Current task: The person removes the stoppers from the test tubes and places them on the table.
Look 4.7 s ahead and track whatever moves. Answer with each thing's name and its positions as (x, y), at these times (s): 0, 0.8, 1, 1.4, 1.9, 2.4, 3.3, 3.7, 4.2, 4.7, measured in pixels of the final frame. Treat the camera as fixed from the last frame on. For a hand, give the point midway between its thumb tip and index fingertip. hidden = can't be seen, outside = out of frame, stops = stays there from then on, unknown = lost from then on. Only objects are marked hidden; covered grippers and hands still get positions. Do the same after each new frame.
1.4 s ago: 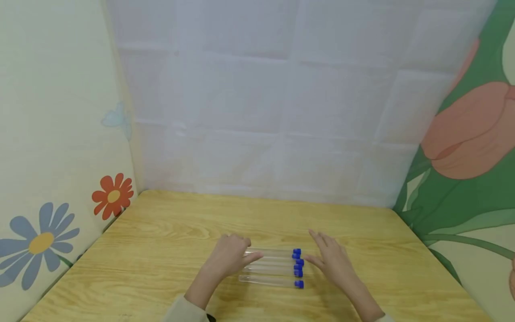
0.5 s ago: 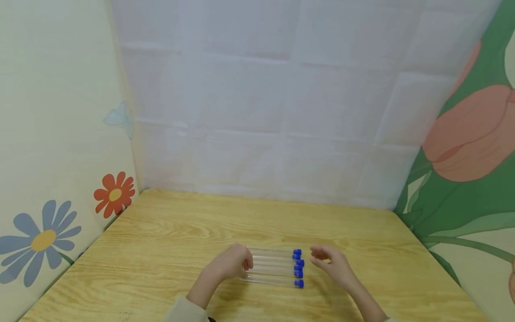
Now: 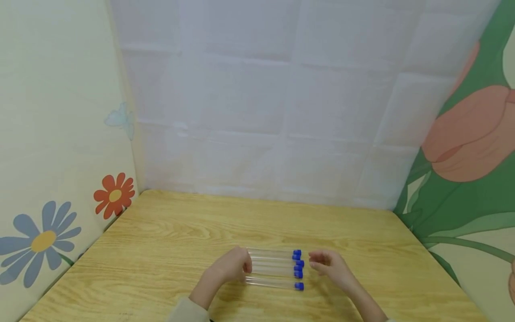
clear test tube: (268, 283) (268, 280) (267, 282) (265, 281) (270, 268) (275, 251) stops
blue stopper: (299, 286) (299, 283) (298, 286) (296, 285) (303, 269) (309, 245) (314, 258) (312, 254) stops
left hand: (250, 281) (248, 283) (244, 283) (242, 280) (251, 271) (255, 258) (258, 251) stops
right hand: (314, 263) (313, 265) (313, 265) (314, 265) (314, 264) (315, 264) (321, 259) (327, 246) (317, 250) (316, 253)

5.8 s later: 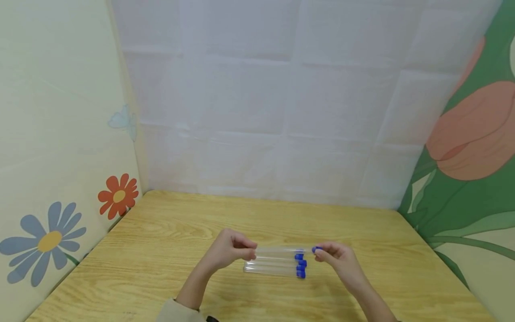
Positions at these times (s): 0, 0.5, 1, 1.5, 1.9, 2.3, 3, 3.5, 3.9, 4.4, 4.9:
clear test tube: (279, 250) (276, 251) (276, 261) (275, 269) (274, 273) (273, 280) (273, 281) (273, 282) stops
blue stopper: (316, 250) (318, 247) (320, 248) (320, 249) (320, 250) (319, 252) (316, 255) (316, 256) (316, 257) (316, 260) (314, 268)
left hand: (260, 253) (259, 254) (259, 263) (257, 270) (256, 272) (253, 277) (249, 281) (248, 280) (247, 282) (248, 281) (246, 277)
right hand: (320, 253) (322, 248) (324, 249) (325, 252) (323, 253) (322, 255) (321, 257) (320, 256) (319, 260) (319, 265) (317, 270)

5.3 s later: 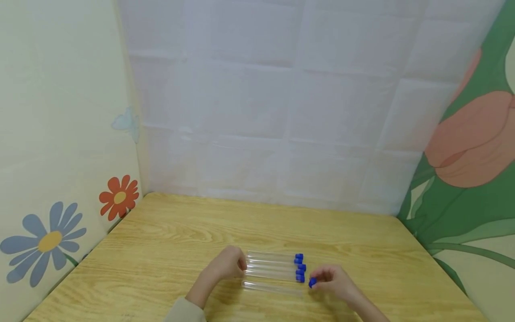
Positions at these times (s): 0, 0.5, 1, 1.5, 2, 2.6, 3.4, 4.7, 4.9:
blue stopper: (312, 282) (312, 288) (311, 293) stops
clear test tube: (271, 276) (271, 276) (271, 276) (271, 276) (271, 276) (271, 276) (273, 277) (278, 249) (281, 248)
blue stopper: (300, 279) (300, 279) (300, 279) (300, 279) (300, 279) (300, 279) (303, 281) (309, 239) (313, 243)
left hand: (246, 278) (248, 275) (248, 275) (255, 270) (255, 274) (255, 276) (259, 281) (261, 259) (264, 256)
right hand: (317, 287) (318, 294) (318, 300) (323, 281) (323, 277) stops

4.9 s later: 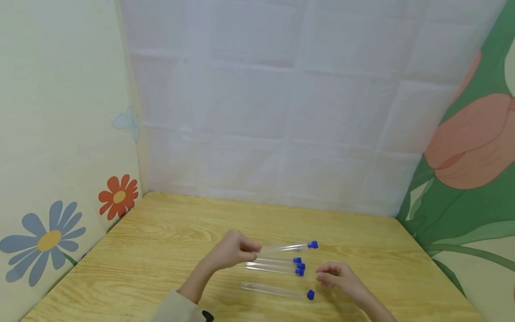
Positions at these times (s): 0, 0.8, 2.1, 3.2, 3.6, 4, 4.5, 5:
blue stopper: (313, 244) (317, 259) (315, 259) (316, 258) (317, 258) stops
right hand: (323, 277) (325, 270) (317, 262) (319, 263) (322, 263) (321, 263) (322, 260) (323, 259)

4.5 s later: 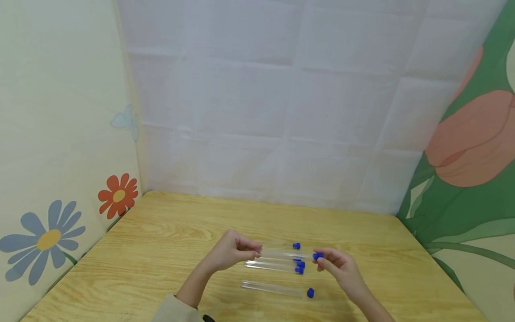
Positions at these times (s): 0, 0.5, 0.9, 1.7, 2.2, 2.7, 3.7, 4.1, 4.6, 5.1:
clear test tube: (282, 254) (282, 256) (280, 260) (278, 265) (275, 269) (275, 271) (274, 273) stops
left hand: (263, 254) (264, 256) (265, 259) (263, 263) (263, 267) (263, 270) (260, 276) stops

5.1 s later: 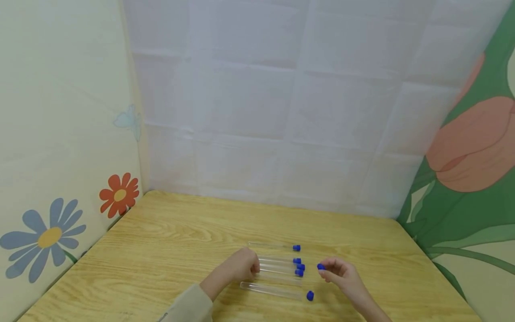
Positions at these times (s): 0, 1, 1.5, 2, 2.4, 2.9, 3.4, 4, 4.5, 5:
blue stopper: (321, 267) (319, 268) (315, 273) (310, 278) stops
left hand: (259, 280) (259, 279) (260, 275) (258, 273) (260, 269) (260, 263) (261, 263) (259, 264) (260, 267) (255, 262)
right hand: (325, 272) (322, 270) (319, 278) (314, 283) (317, 284) (319, 278) stops

